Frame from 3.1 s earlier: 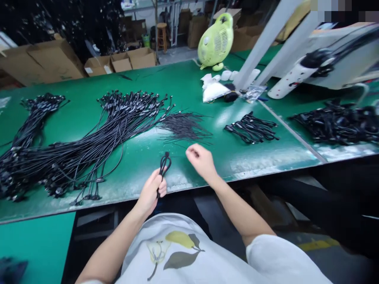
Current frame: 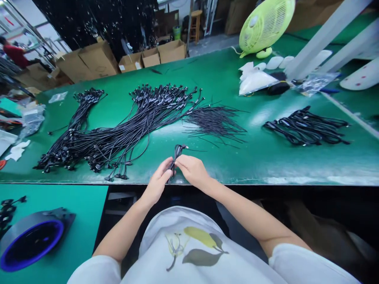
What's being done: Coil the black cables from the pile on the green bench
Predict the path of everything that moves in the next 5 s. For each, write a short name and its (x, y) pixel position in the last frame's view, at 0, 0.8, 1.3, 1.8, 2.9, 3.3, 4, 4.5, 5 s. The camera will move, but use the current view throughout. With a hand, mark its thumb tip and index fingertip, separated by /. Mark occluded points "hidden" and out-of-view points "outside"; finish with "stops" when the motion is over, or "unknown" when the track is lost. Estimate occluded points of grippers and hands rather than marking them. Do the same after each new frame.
black cable: (176, 157) (252, 132) (294, 119) hidden hidden hidden hidden hidden hidden
black cable: hidden hidden hidden hidden (116, 114) (100, 102) (168, 153) (148, 127) (176, 154)
left hand: (173, 168)/(174, 160) (164, 165)/(164, 159) (200, 156)/(201, 146) (176, 136)/(175, 128) (111, 131)/(108, 127) (52, 111)/(65, 113) (156, 149)/(163, 148) (108, 129)/(118, 123) (171, 161)/(174, 170)

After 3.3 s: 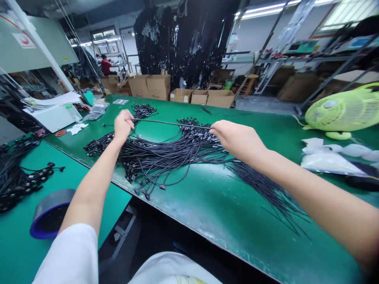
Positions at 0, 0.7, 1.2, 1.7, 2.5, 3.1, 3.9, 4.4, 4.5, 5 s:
black cable: (172, 124) (221, 200) (208, 163) (233, 207) (218, 209) (220, 214) (224, 220) (232, 184) (231, 191) (219, 205)
left hand: (131, 115)/(136, 119) (212, 190)/(213, 190) (175, 151)/(187, 150) (228, 214)/(225, 223) (206, 203)/(211, 214) (210, 215)/(213, 215) (199, 212)/(199, 217) (201, 191)/(190, 188) (213, 200)/(202, 197) (201, 196)/(204, 208)
right hand: (210, 131)/(211, 135) (243, 207)/(248, 212) (259, 196)/(249, 191) (235, 211)/(233, 209) (241, 208)/(227, 215) (232, 210)/(226, 215) (262, 249)/(251, 251) (275, 248)/(270, 246) (252, 254)/(252, 259) (264, 230)/(253, 226)

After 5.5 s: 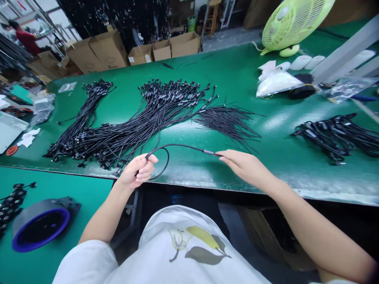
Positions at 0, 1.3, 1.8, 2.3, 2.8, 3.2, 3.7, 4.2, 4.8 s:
black cable: (168, 151) (182, 165) (185, 169) (172, 184) (182, 197) (186, 197) (185, 194) (186, 192) (192, 197)
left hand: (144, 158)/(153, 159) (174, 169)/(177, 179) (185, 177)/(187, 182) (175, 170)/(176, 185) (189, 190)/(191, 200) (192, 193)/(190, 205) (191, 190)/(191, 201) (192, 189)/(189, 198) (197, 190)/(193, 201)
right hand: (223, 157)/(216, 155) (195, 158)/(194, 167) (200, 147)/(185, 158) (180, 179)/(176, 169) (188, 195)/(194, 191) (189, 197)/(196, 193) (191, 191)/(187, 191) (193, 191)/(187, 187) (196, 193)/(199, 194)

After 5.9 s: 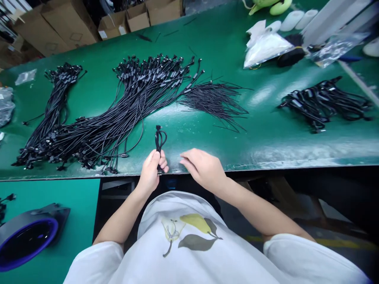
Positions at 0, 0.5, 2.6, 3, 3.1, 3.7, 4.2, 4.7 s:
black cable: (160, 147) (186, 184) hidden (171, 155) (172, 155) (176, 159) (172, 153) (161, 144)
black twist tie: hidden hidden hidden hidden hidden hidden (211, 85) (167, 154)
left hand: (163, 151)/(164, 158) (185, 186)/(180, 192) unknown
right hand: (180, 161)/(179, 160) (189, 191)/(192, 190) (282, 200)/(289, 253) (284, 127)/(264, 143) (237, 112)/(236, 115) (204, 80)/(200, 83) (213, 86)/(208, 88) (169, 155)/(169, 156)

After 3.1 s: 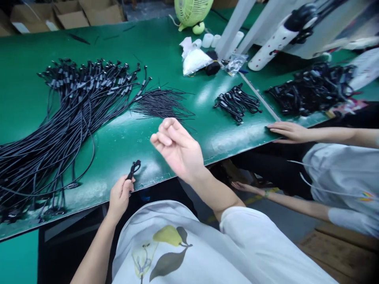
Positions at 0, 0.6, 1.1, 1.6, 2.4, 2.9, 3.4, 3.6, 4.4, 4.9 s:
black cable: (133, 171) (137, 174) (131, 169) (115, 165) (137, 181) (135, 171) (123, 173) (121, 182) (124, 173) (147, 164)
black twist tie: hidden hidden (156, 95) (125, 172) hidden hidden hidden hidden hidden hidden
left hand: (129, 180)/(133, 182) (130, 181)/(136, 183) (126, 176)/(132, 181) (114, 173)/(123, 164) (137, 185)/(137, 189) (136, 187)/(138, 181) (120, 189)/(138, 189) (111, 181)/(134, 190) (128, 176)/(130, 166) (153, 169)/(155, 165)
right hand: (169, 128)/(171, 130) (150, 90)/(148, 92) (158, 96)/(155, 97) (127, 174)/(128, 174) (137, 190)/(138, 187) (137, 181)/(139, 182) (126, 175)/(132, 178) (127, 184)/(133, 187) (132, 175)/(131, 171) (152, 176)/(151, 169)

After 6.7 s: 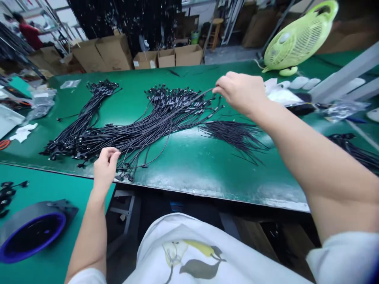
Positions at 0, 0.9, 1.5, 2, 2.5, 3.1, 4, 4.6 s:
black cable: (169, 120) (199, 179) (167, 175) (146, 163) (156, 159) (197, 191) (200, 185) (198, 200)
left hand: (118, 152)/(120, 152) (196, 187)/(198, 192) (143, 170)/(155, 166) (117, 169)/(125, 163) (123, 159)/(131, 152) (194, 194)/(196, 201) (200, 192)/(199, 198) (207, 205)/(203, 207)
right hand: (211, 90)/(217, 90) (200, 188)/(206, 188) (199, 165)/(199, 144) (192, 168)/(192, 167) (218, 173)/(205, 164) (198, 196)/(201, 196) (210, 174)/(199, 176) (201, 207)/(199, 197)

